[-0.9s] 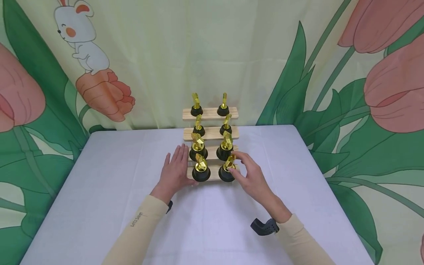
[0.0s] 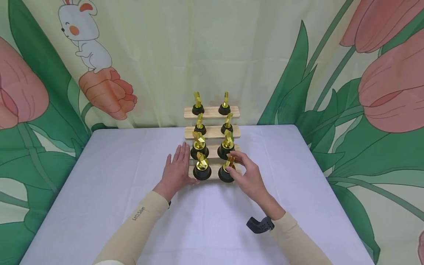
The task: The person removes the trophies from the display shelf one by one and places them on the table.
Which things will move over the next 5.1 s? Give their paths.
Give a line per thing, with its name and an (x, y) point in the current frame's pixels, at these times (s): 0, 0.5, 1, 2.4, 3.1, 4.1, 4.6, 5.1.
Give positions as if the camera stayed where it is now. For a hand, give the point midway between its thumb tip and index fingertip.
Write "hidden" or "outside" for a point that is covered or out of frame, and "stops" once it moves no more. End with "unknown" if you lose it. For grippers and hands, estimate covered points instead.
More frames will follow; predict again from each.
gold trophy with black base: (227, 170) (225, 178) (216, 190) (199, 211) stops
right hand: (230, 161) (227, 168) (217, 180) (195, 208) (209, 181) (204, 158) stops

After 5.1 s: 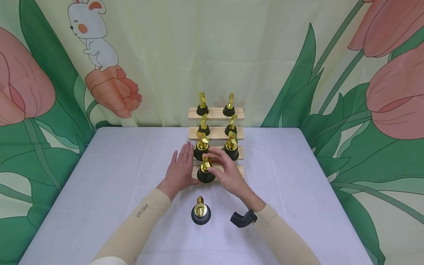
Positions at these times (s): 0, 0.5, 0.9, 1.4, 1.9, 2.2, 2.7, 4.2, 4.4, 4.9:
gold trophy with black base: (206, 171) (211, 174) (218, 177) (226, 184) (233, 191) (233, 197) (233, 201) stops
right hand: (210, 159) (214, 161) (220, 164) (229, 173) (236, 182) (237, 188) (237, 196) (252, 154) (250, 146) (244, 139)

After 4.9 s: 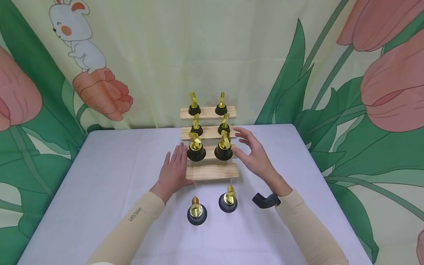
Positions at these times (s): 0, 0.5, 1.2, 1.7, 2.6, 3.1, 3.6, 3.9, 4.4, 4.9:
gold trophy with black base: (224, 147) (224, 147) (223, 148) (227, 150) (239, 155) (243, 159) (249, 165) (251, 171) (251, 180) (250, 184)
right hand: (236, 138) (233, 135) (230, 138) (233, 138) (246, 142) (252, 146) (258, 153) (260, 159) (258, 168) (258, 173)

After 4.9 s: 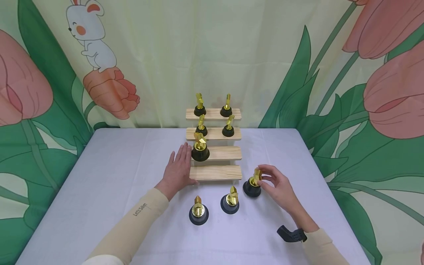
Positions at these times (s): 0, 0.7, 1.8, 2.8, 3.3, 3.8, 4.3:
right hand: (261, 175) (259, 178) (255, 162) (230, 145) (217, 137) (210, 135) (205, 135)

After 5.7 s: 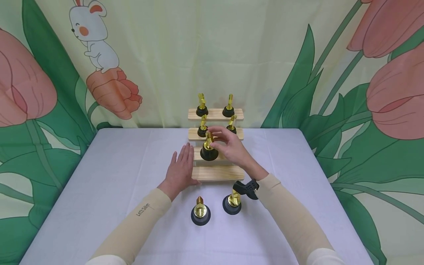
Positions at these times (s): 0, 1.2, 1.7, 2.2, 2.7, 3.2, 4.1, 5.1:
gold trophy with black base: (209, 148) (214, 149) (222, 149) (231, 149) (242, 150) (250, 152) (264, 157) (274, 170)
right hand: (210, 137) (216, 136) (225, 135) (237, 135) (250, 136) (259, 137) (275, 143) (284, 157)

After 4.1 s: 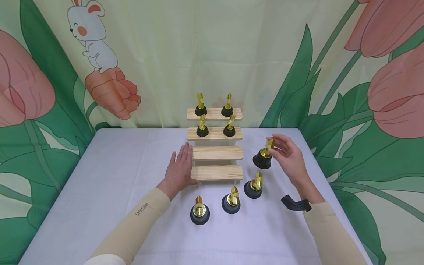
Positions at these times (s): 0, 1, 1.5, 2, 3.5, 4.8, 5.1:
gold trophy with black base: (263, 156) (273, 169) (274, 176) (275, 182) (275, 189) stops
right hand: (273, 142) (282, 156) (284, 163) (285, 169) (284, 178) (273, 151) (267, 144)

